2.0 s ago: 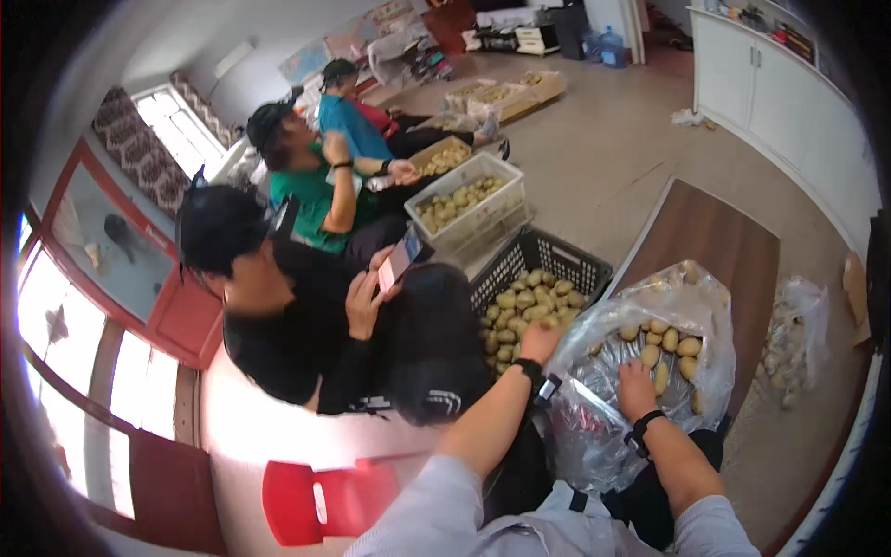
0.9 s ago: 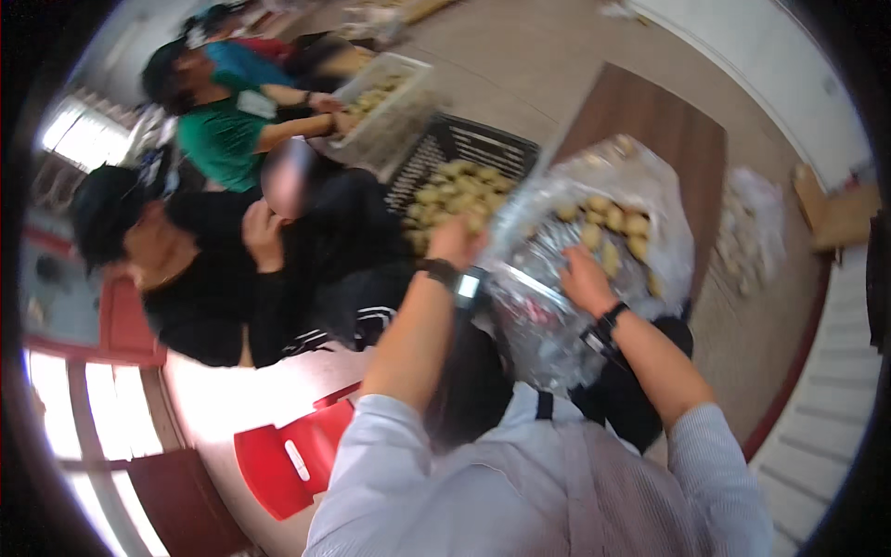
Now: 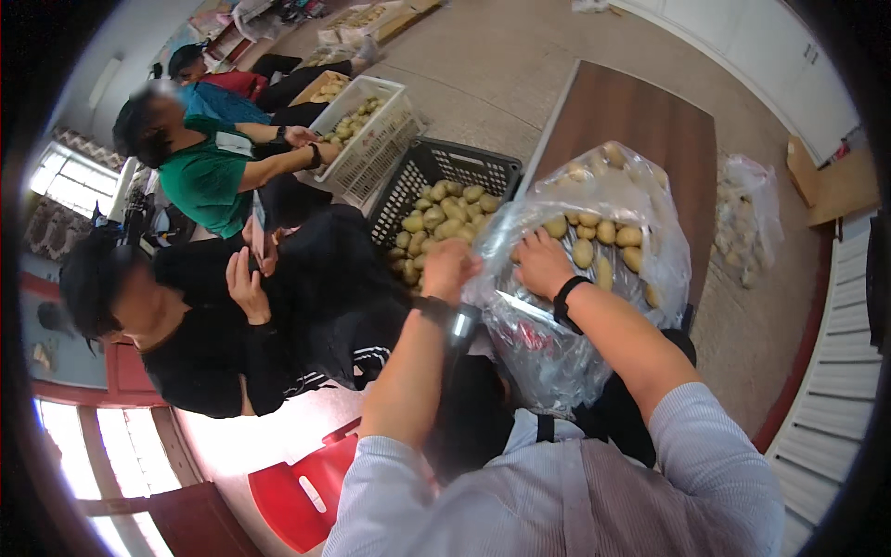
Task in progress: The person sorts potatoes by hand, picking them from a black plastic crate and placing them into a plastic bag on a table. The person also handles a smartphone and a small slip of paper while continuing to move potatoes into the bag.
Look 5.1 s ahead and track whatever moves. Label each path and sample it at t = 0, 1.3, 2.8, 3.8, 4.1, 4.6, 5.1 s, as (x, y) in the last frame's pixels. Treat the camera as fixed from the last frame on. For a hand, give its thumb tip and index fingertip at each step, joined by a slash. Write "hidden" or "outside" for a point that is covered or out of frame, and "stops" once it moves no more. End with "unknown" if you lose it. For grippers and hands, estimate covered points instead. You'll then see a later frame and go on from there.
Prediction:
oval yellow potato: (530, 238) (561, 266) (539, 284) hidden hidden hidden hidden
long yellow potato: (603, 272) (603, 272) (603, 272) (617, 275) (616, 276) (604, 282) (582, 280)
left hand: (460, 240)/(461, 237) (505, 242)/(504, 240) (539, 257)/(546, 266) (476, 253)/(457, 241) (447, 245)/(439, 243) (431, 249)/(430, 239) (477, 240)/(478, 237)
right hand: (523, 260)/(523, 243) (555, 302)/(557, 284) (557, 275)/(557, 270) (603, 289)/(615, 268) (605, 288)/(613, 269) (600, 288)/(610, 279) (579, 277)/(582, 288)

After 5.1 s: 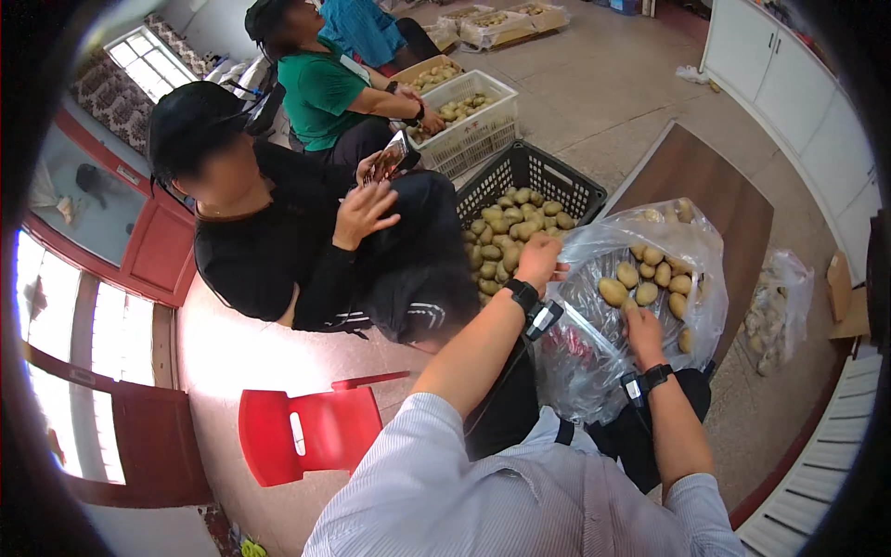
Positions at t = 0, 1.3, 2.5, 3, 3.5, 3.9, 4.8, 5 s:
long yellow potato: (629, 308) (527, 243) hidden hidden hidden hidden hidden hidden
plump yellow potato: (678, 305) (680, 297) (614, 298) (601, 297) (566, 254) (540, 249) hidden hidden
oblong yellow potato: (685, 340) (685, 340) (685, 340) (685, 340) (685, 337) (670, 330) (634, 314) (626, 310)
left hand: (557, 239)/(557, 238) (520, 231)/(527, 231) (567, 251)/(567, 252) (610, 276)/(606, 283) (566, 238)/(568, 241) (533, 230)/(536, 233) (520, 250)/(520, 249) (508, 250)/(505, 246)
right hand: (629, 301)/(627, 314) (674, 295)/(685, 288) (617, 292)/(615, 307) (621, 276)/(611, 297) (669, 314)/(690, 313) (662, 323)/(678, 316) (643, 310)/(642, 313) (628, 300)/(624, 309)

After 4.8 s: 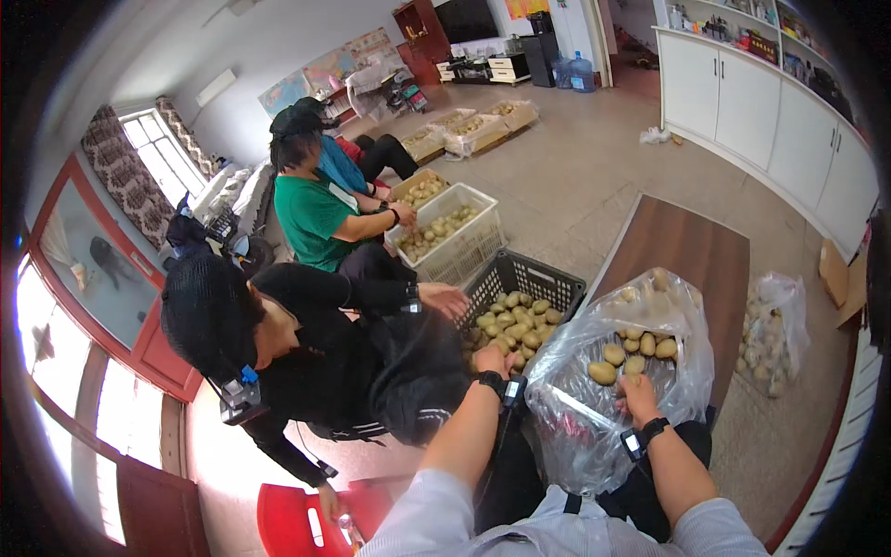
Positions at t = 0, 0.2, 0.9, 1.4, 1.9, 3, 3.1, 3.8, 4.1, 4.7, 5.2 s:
oblong yellow potato: (613, 382) (604, 381) (562, 367) (524, 350) (498, 344) hidden hidden hidden hidden hidden hidden
large yellow potato: (601, 372) (601, 372) (601, 372) (583, 365) (589, 368) (547, 358) (537, 346) (493, 341) (493, 341) hidden hidden
oval yellow potato: (613, 354) (613, 354) (613, 354) (613, 354) (613, 354) (613, 354) (613, 354) (604, 346) (607, 358) (602, 383) (565, 372)
left hand: (501, 347)/(500, 347) (488, 350)/(485, 347) (532, 338)/(535, 345) (521, 335)/(527, 338) (491, 335)/(499, 332) (539, 338)/(545, 347) (529, 330)/(536, 336) (501, 339)/(501, 332) (490, 345)/(489, 336) (511, 335)/(512, 334) (542, 345)/(541, 351)
right hand: (624, 375)/(625, 377) (607, 371)/(605, 379) (566, 365)/(563, 365) (588, 374)/(589, 361) (594, 377)/(588, 368) (562, 349)/(561, 351) (570, 354)/(573, 350) (605, 358)/(599, 345) (607, 368)/(604, 359) (599, 394)/(597, 382) (561, 371)/(562, 369)

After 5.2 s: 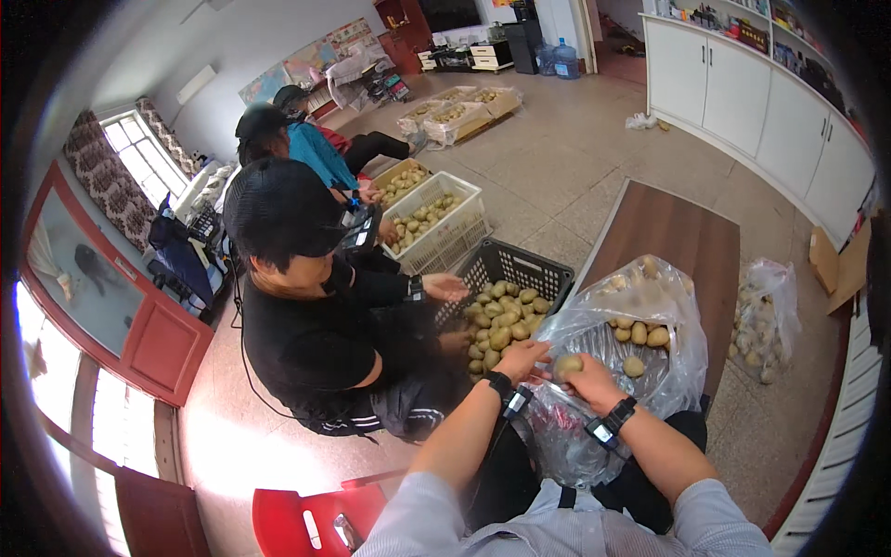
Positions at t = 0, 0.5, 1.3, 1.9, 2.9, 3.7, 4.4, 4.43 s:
oval yellow potato: (568, 366) (546, 350) hidden hidden hidden hidden hidden hidden
small round potato: (633, 366) (633, 366) hidden hidden (616, 366) (598, 365) (554, 347) (547, 347)
left hand: (545, 339)/(545, 344) (547, 332)/(553, 340) (492, 339)/(492, 332) (500, 330)/(503, 329) (493, 333)/(496, 326) (546, 334)/(546, 337) stops
right hand: (564, 365)/(565, 362) (580, 351)/(578, 358) (638, 331)/(651, 325) (638, 340)/(654, 318) (610, 373)/(605, 360) (580, 368)/(589, 351) (606, 373)/(617, 357) (610, 375)/(621, 357)

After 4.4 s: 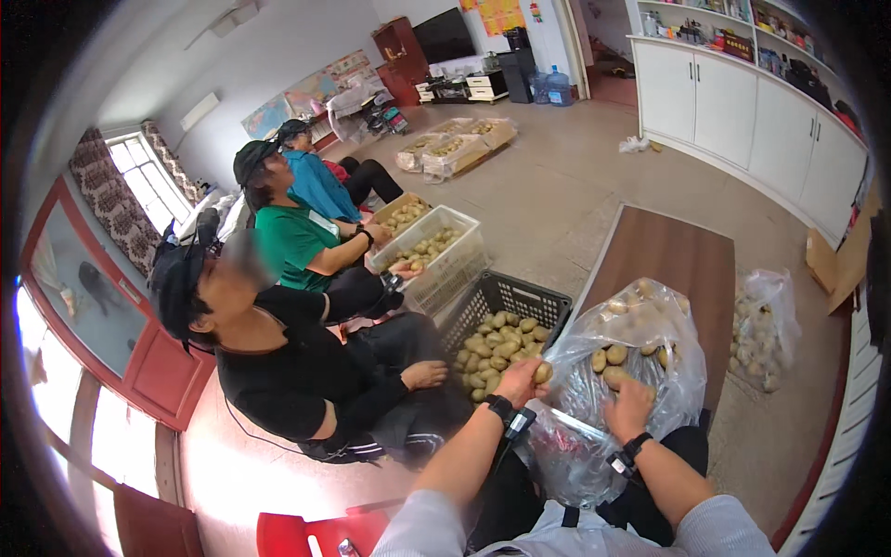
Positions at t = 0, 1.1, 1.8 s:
left hand: (543, 355)/(548, 362) (493, 356)/(496, 351) (486, 362)/(486, 361)
right hand: (609, 397)/(620, 379) (629, 404)/(636, 387) (618, 406)/(622, 393)

